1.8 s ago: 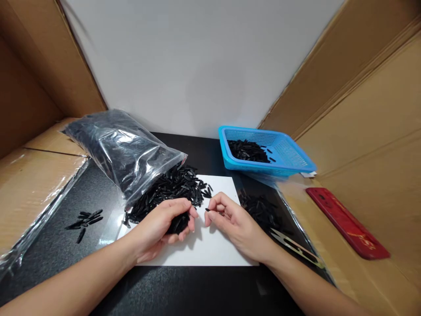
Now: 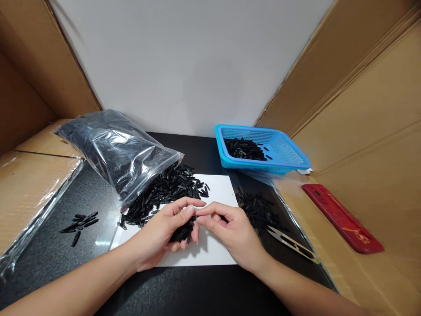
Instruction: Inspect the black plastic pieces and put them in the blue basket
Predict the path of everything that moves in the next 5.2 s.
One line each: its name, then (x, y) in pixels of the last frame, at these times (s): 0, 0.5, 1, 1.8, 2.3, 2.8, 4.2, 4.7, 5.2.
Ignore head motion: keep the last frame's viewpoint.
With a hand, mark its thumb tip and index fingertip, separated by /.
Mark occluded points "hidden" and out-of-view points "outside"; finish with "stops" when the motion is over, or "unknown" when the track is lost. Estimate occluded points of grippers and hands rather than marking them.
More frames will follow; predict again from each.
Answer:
handful of black plastic pieces: (182, 231) (176, 225) (179, 229) (175, 225) (179, 228) (181, 230) (182, 229) (175, 227) (178, 220)
left hand: (199, 204)/(206, 207) (191, 208)/(199, 208) (200, 207)/(187, 223) (187, 208)/(194, 215) (202, 213)/(193, 223) (200, 209)/(196, 226) (200, 205)/(191, 218) (194, 216)/(193, 213) (202, 212)/(194, 218)
right hand: (198, 218)/(192, 219) (204, 213)/(198, 209) (212, 205)/(211, 210) (201, 216)/(194, 212) (202, 218)/(195, 216) (203, 218)/(202, 221) (199, 217)/(194, 216) (206, 212)/(203, 212) (208, 206)/(210, 216)

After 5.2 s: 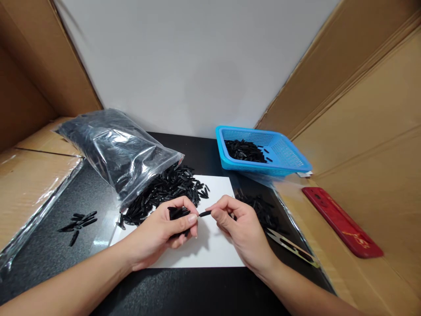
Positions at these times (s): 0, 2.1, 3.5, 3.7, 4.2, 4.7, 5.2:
left hand: (203, 213)/(194, 219) (190, 229)/(193, 216) (206, 223)/(196, 226) (204, 215)/(195, 232) (208, 225)/(198, 233) (208, 228)/(201, 237) (206, 217)/(207, 222)
right hand: (208, 207)/(210, 217) (300, 185)/(312, 192) (204, 221)/(202, 223) (204, 224)/(202, 227) (208, 230)/(203, 228) (210, 222)/(209, 228) (214, 210)/(219, 226)

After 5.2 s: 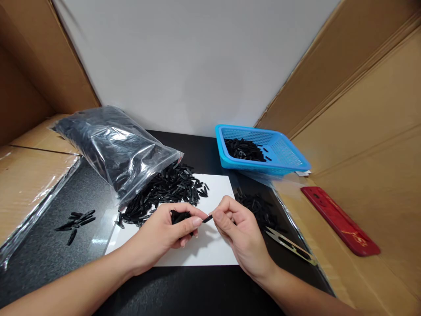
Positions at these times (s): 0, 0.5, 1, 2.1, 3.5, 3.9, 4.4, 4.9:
handful of black plastic pieces: (181, 219) (176, 214) (183, 232) (176, 227) (178, 233) (177, 233) (177, 229) (178, 229)
left hand: (206, 216)/(206, 221) (201, 209)/(195, 221) (213, 246)/(217, 242) (199, 206)/(196, 228) (196, 217)/(204, 224) (189, 222)/(208, 207) (196, 208)/(208, 211) (201, 209)/(194, 227)
right hand: (213, 208)/(219, 224) (206, 207)/(214, 222) (224, 188)/(225, 197) (203, 215)/(200, 213) (206, 216)/(206, 217) (210, 202)/(211, 217) (201, 214)/(204, 221) (207, 206)/(203, 211)

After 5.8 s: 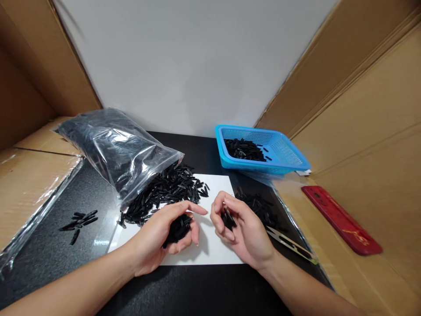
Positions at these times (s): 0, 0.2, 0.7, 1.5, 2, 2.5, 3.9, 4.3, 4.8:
left hand: (192, 202)/(205, 212) (195, 204)/(209, 211) (199, 205)/(198, 223) (186, 208)/(197, 218) (194, 208)/(202, 222) (197, 210)/(196, 221) (198, 207)/(198, 225) (193, 203)/(197, 219) (201, 210)/(196, 225)
right hand: (219, 196)/(217, 214) (199, 216)/(196, 219) (206, 212)/(199, 211) (204, 212)/(201, 214) (195, 222)/(194, 222) (205, 214)/(198, 213) (209, 204)/(211, 217) (191, 232)/(188, 230) (205, 209)/(199, 211)

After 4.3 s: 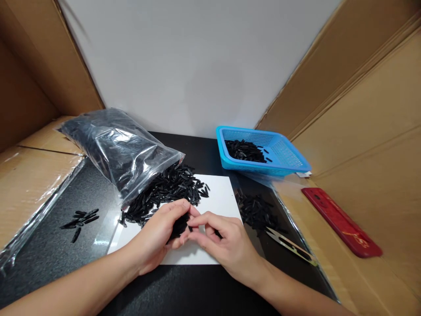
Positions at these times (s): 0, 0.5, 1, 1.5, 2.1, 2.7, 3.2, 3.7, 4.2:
handful of black plastic pieces: (180, 226) (179, 227) (179, 226) (180, 220) (176, 225) (183, 236) (185, 235) (180, 232) (180, 231)
left hand: (194, 203)/(198, 218) (202, 209)/(197, 225) (202, 209)/(194, 225) (205, 213)/(196, 224) (187, 198)/(203, 210) (195, 200)/(209, 212) (199, 202)/(207, 238) (202, 209)/(197, 229) (199, 205)/(194, 227)
right hand: (192, 231)/(189, 229) (206, 209)/(200, 211) (205, 216)/(198, 210) (206, 214)/(201, 213) (207, 211)/(208, 216) (194, 230)/(184, 228) (195, 225)/(189, 226) (203, 215)/(203, 214) (203, 215)/(199, 211)

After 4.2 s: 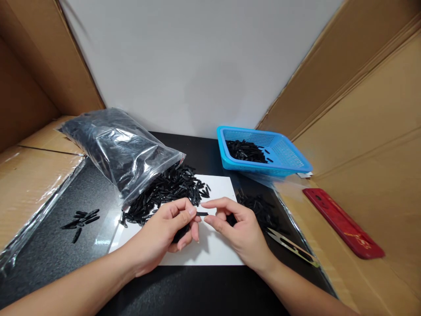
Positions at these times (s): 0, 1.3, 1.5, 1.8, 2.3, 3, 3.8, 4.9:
handful of black plastic pieces: (182, 232) (181, 226) (175, 228) (181, 228) (184, 231) (181, 223) (179, 227) (183, 232)
left hand: (200, 205)/(195, 228) (203, 207)/(208, 207) (195, 212)/(205, 208) (202, 209)/(210, 207) (205, 217)/(205, 227) (209, 219)/(194, 228) (197, 219)/(201, 221) (196, 204)/(204, 223)
right hand: (204, 215)/(200, 211) (204, 218)/(198, 217) (207, 215)/(202, 216) (211, 210)/(213, 221) (221, 200)/(224, 217) (204, 219)/(197, 218) (207, 215)/(202, 213) (193, 228)/(184, 224)

